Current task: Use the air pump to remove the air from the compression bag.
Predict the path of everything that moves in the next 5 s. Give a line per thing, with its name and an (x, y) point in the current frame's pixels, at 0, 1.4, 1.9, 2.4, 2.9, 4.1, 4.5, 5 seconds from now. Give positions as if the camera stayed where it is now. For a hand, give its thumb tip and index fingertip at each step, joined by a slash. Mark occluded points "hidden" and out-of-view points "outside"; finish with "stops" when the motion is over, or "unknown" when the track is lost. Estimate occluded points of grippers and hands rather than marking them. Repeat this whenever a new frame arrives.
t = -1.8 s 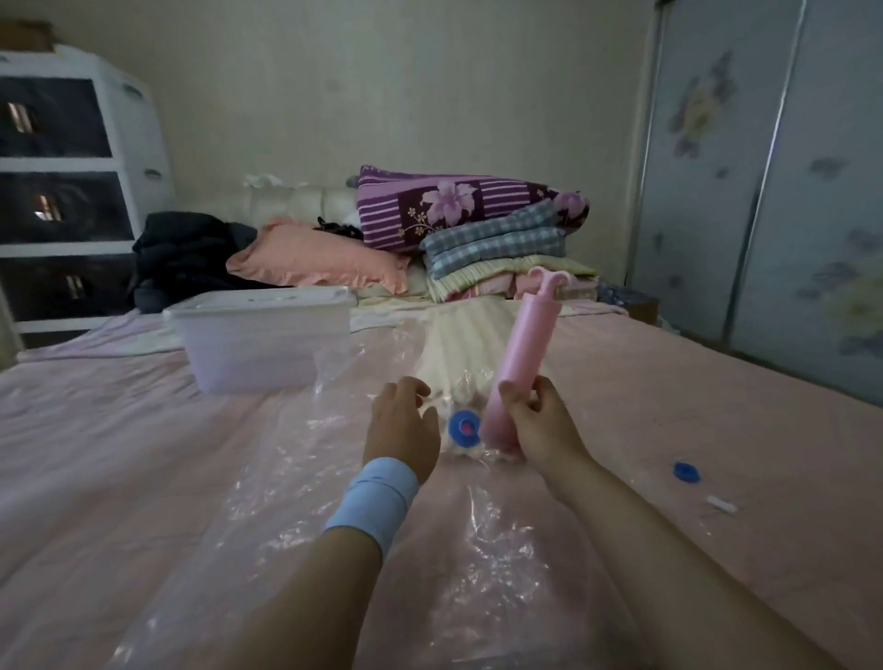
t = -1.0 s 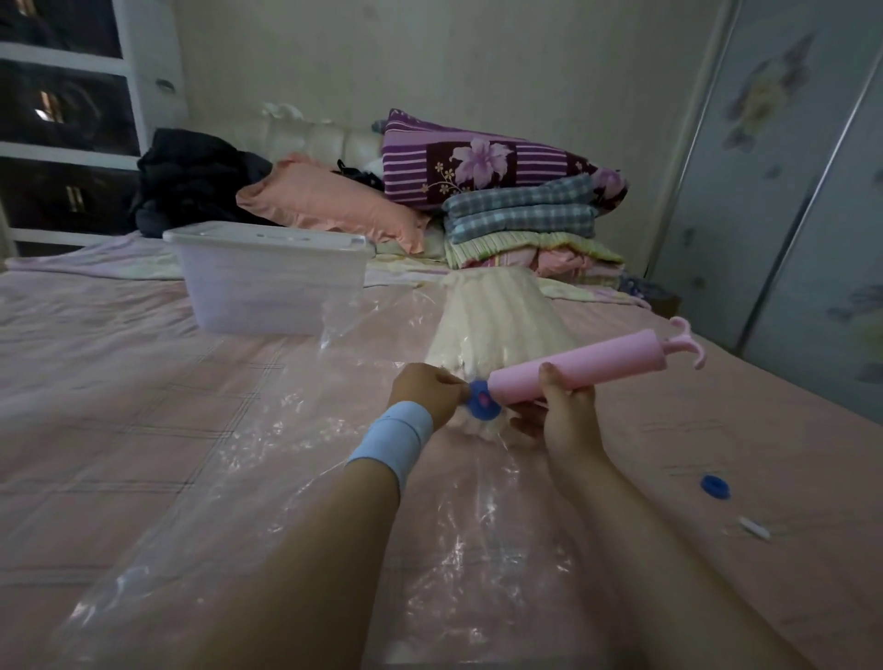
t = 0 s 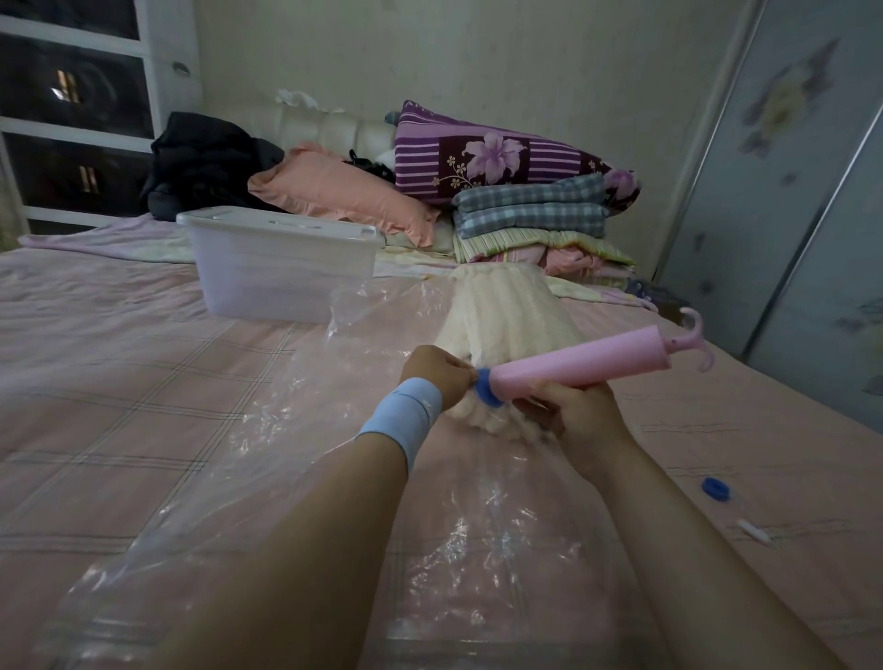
pink hand air pump: (586, 362) (577, 354) (578, 354) (565, 344) (498, 376) (561, 363) (543, 359) (530, 361)
left hand: (474, 375)/(472, 377) (473, 373)/(475, 383) (472, 372)/(468, 387) (470, 375)/(475, 386) (440, 499)/(400, 411) (573, 400)/(565, 347) (551, 398)/(553, 352) (546, 396)/(544, 347)
right hand: (524, 393)/(533, 369) (509, 373)/(541, 358) (511, 375)/(551, 355) (508, 377)/(546, 345) (474, 403)/(495, 374) (623, 276)/(601, 275) (598, 265)/(567, 250) (586, 232)/(558, 199)

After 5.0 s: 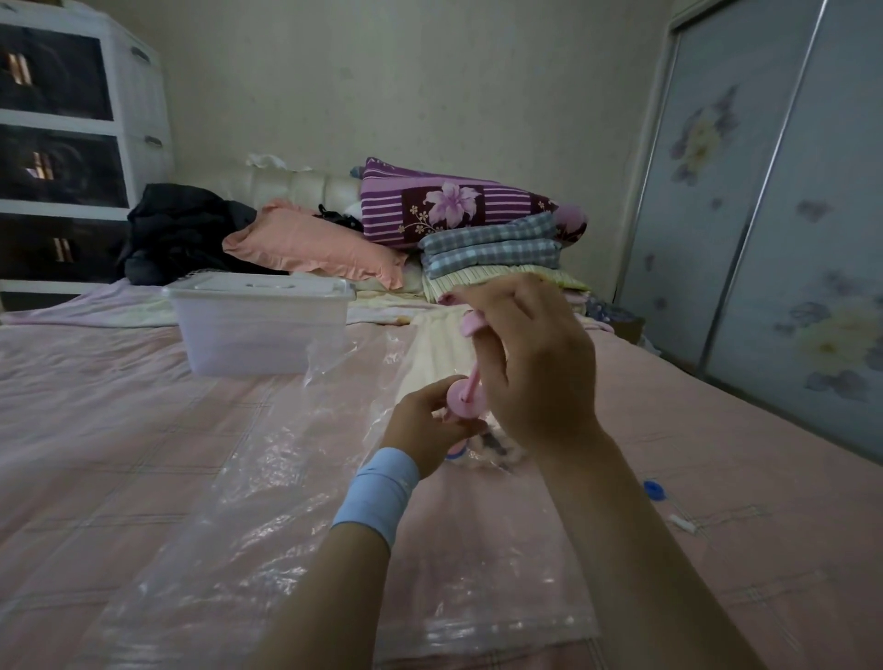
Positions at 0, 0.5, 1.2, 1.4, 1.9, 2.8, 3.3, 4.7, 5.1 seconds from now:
pink hand air pump: (465, 401) (457, 404) (449, 407) (457, 400) (453, 401) (414, 381) (412, 385) (421, 391) (421, 387)
left hand: (487, 426)/(483, 386) (476, 430)/(476, 395) (464, 425)/(471, 405) (482, 428)/(477, 393) (413, 379)/(440, 356) (396, 340)/(407, 337) (388, 323)/(396, 306) (365, 271)/(374, 256) (376, 275)/(386, 265)
right hand: (484, 309)/(465, 286) (478, 305)/(456, 281) (462, 388)/(435, 377) (475, 309)/(452, 287) (443, 410)/(443, 323) (392, 401)/(402, 373) (395, 406)/(404, 376) (400, 412)/(411, 382) (401, 407)/(412, 376)

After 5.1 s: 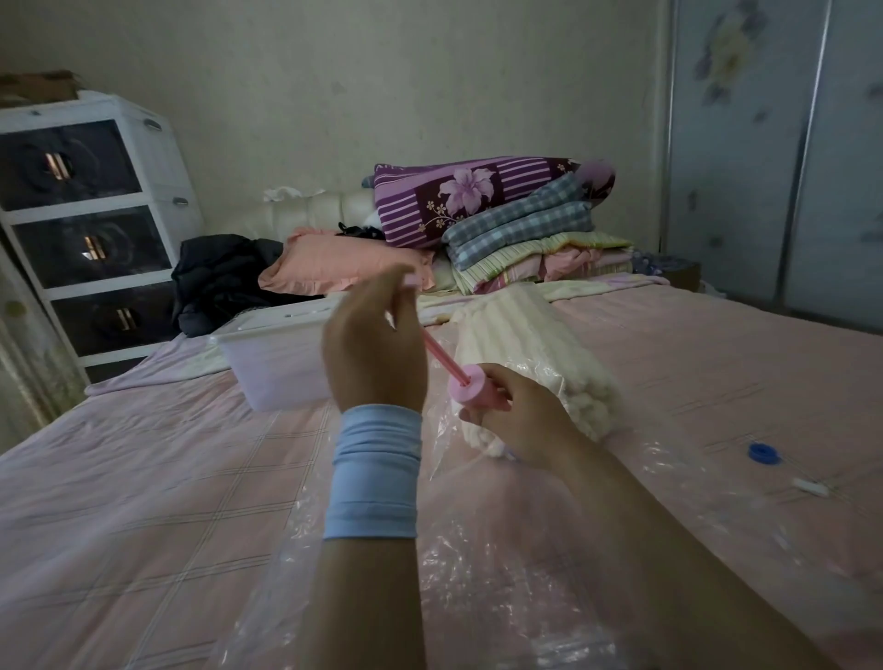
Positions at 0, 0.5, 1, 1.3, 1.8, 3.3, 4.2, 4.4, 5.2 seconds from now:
left hand: (402, 278)/(410, 265) (435, 293)/(443, 280) (451, 302)/(462, 293) (452, 336)/(466, 326) (440, 327)/(448, 307) (417, 310)/(426, 291) (406, 265)/(414, 246) (450, 330)/(462, 320) (435, 309)/(445, 300)

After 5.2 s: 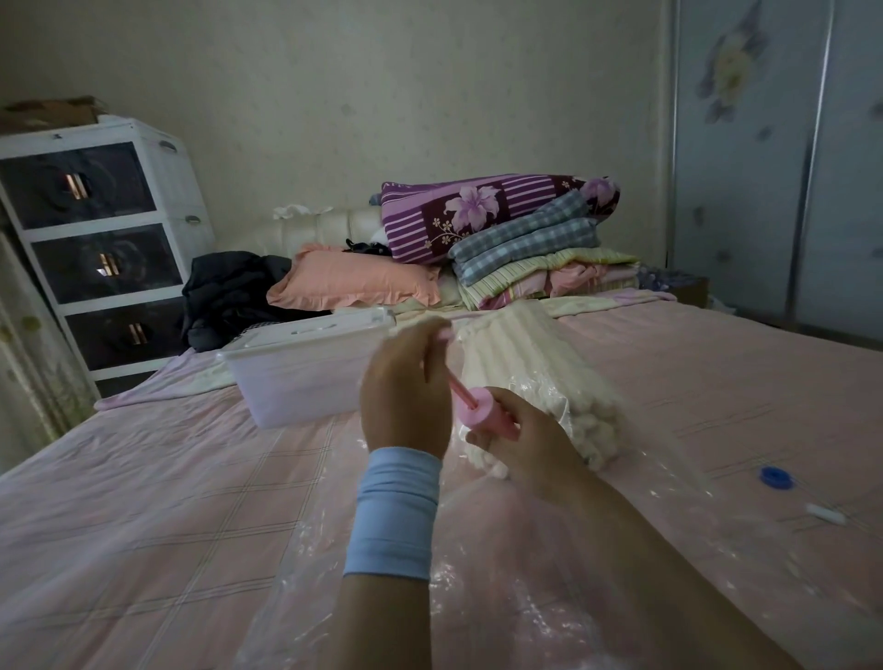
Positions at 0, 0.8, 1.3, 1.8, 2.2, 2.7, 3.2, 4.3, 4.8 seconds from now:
pink hand air pump: (483, 412) (481, 415) (478, 416) (482, 416) (486, 413) (502, 413) (544, 406) (547, 405) (545, 415)
left hand: (436, 332)/(447, 323) (446, 380)/(462, 359) (437, 364)/(451, 345) (432, 338)/(443, 323) (407, 297)/(415, 279) (504, 410)/(482, 352) (574, 431)/(561, 377) (573, 430)/(560, 386) (568, 433)/(562, 395)
right hand: (464, 436)/(472, 400) (464, 434)/(467, 403) (461, 439)/(468, 405) (466, 441)/(473, 406) (469, 437)/(474, 402) (483, 415)/(486, 382) (542, 377)/(535, 358) (559, 363)/(537, 343) (561, 385)/(542, 380)

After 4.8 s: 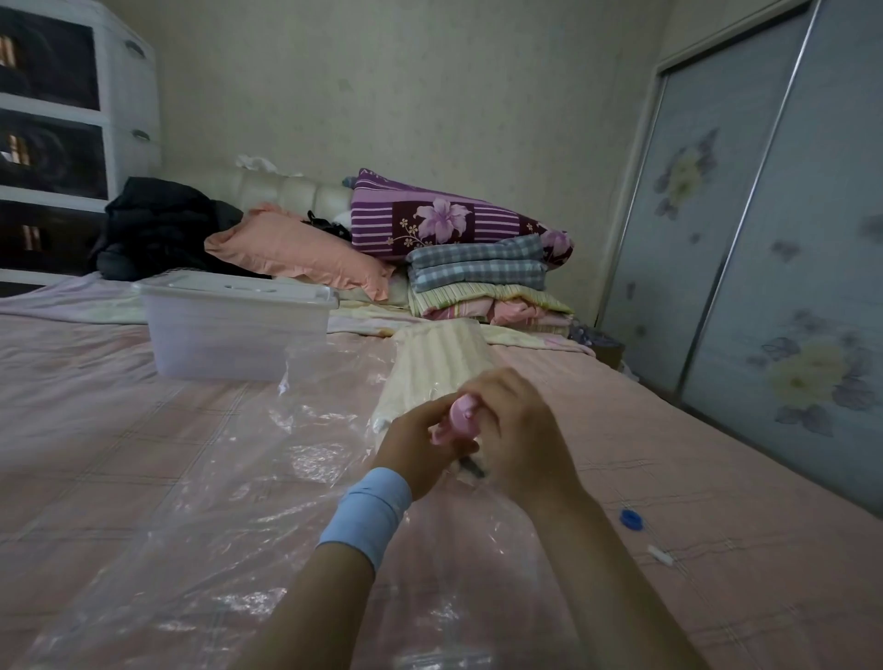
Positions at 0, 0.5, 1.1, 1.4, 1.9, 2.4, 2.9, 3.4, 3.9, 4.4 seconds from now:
right hand: (481, 395)/(465, 388) (471, 406)/(460, 395) (480, 378)/(465, 368) (495, 369)/(482, 355) (490, 365)/(475, 348) (481, 382)/(468, 364) (500, 356)/(483, 342) (512, 352)/(493, 333) (505, 346)/(486, 322) (522, 332)/(505, 310)

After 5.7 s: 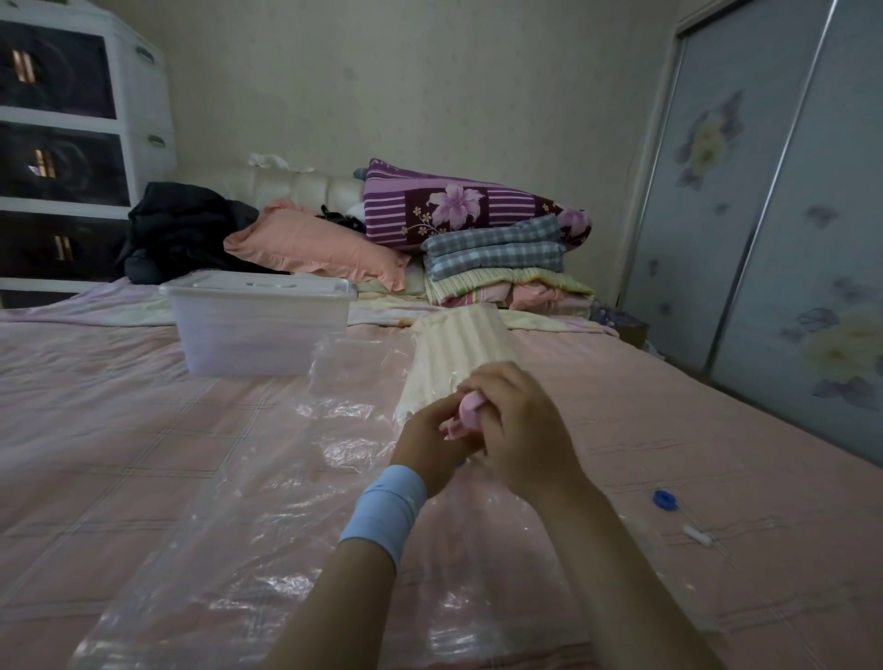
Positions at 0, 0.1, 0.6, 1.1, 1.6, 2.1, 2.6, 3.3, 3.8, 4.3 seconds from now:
left hand: (480, 438)/(486, 413) (487, 436)/(484, 395) (482, 437)/(483, 398) (482, 438)/(484, 396) (487, 440)/(488, 399) (483, 440)/(484, 404) (487, 439)/(492, 410) (490, 440)/(488, 400) stops
right hand: (484, 394)/(464, 386) (507, 343)/(482, 331) (498, 356)/(474, 334) (502, 359)/(476, 332) (505, 360)/(481, 331) (495, 379)/(470, 352) (493, 392)/(472, 373) (534, 322)/(514, 298) (542, 318)/(525, 299) (530, 328)/(509, 303)

